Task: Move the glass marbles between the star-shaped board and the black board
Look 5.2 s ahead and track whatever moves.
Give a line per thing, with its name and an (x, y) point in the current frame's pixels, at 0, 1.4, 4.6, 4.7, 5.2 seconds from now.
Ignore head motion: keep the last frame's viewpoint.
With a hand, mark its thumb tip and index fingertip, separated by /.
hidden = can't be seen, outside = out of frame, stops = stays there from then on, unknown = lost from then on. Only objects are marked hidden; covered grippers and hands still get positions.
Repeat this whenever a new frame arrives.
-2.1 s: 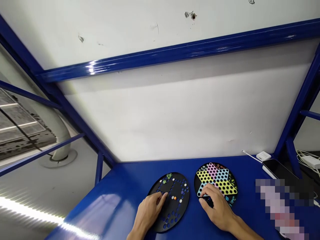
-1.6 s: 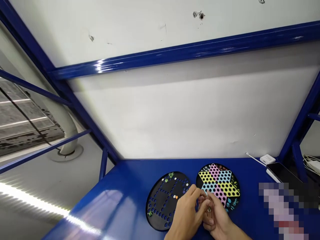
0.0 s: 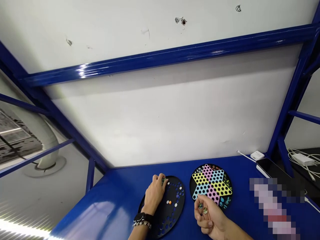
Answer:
handful of green glass marbles: (203, 209) (206, 205) outside outside (207, 212)
left hand: (166, 179)/(165, 179) (202, 210)/(208, 203) outside outside (190, 220)/(196, 211)
right hand: (197, 195)/(197, 207) (200, 194)/(199, 204) outside (229, 233)/outside (200, 193)/(201, 206)

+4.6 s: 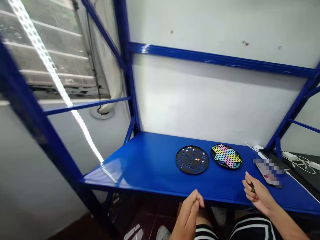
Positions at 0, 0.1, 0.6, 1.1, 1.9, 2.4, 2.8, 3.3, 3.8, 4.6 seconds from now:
round black game board: (192, 160) (192, 160) (192, 160) (192, 160) (192, 160) (192, 160) (192, 160) (206, 155) (221, 150) (221, 156)
handful of green glass marbles: (253, 187) (252, 183) (225, 162) hidden hidden hidden hidden hidden hidden hidden
left hand: (199, 198)/(202, 209) (213, 177)/(217, 186) (216, 161)/(219, 159) (194, 160)/(195, 163) (210, 151)/(211, 152) (210, 152)/(212, 155) (208, 149)/(210, 149) unknown
right hand: (244, 171)/(249, 183) (241, 168)/(246, 180) (220, 152)/(220, 159) (207, 151)/(205, 153) (232, 148)/(230, 153) (232, 148)/(231, 153) (230, 151)/(229, 155) (231, 150)/(229, 153) (230, 155)/(230, 149) (223, 152)/(223, 148)

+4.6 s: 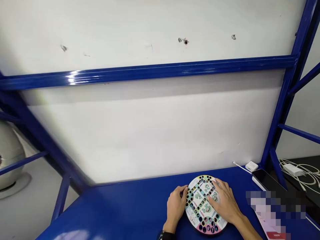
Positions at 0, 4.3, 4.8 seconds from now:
round black game board: (207, 205) (143, 238) (143, 238)
left hand: (185, 188)/(188, 187) (193, 235)/(194, 216) (202, 232)/(204, 225)

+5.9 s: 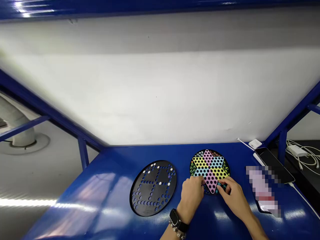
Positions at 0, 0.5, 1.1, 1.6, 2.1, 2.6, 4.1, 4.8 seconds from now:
left hand: (200, 186)/(203, 185) (168, 179)/(171, 174) (202, 189)/(203, 187) (198, 183)/(199, 184) (191, 182)/(193, 178) (207, 194)/(207, 190) (219, 192)/(223, 186) (216, 187)/(217, 187)
right hand: (218, 184)/(217, 184) (219, 188)/(218, 187) (220, 188)/(218, 188) (220, 189)/(218, 188) (220, 189)/(218, 188) (219, 188)/(218, 188) (225, 186)/(222, 189) (225, 184)/(223, 187)

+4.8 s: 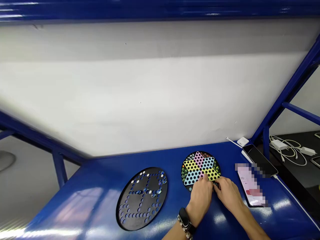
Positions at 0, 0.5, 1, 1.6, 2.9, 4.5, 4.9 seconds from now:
left hand: (208, 189)/(210, 189) (211, 187)/(212, 190) (216, 188)/(216, 190) (223, 186)/(224, 184) (190, 192)/(193, 185) (183, 171)/(186, 172) (180, 173)/(184, 173)

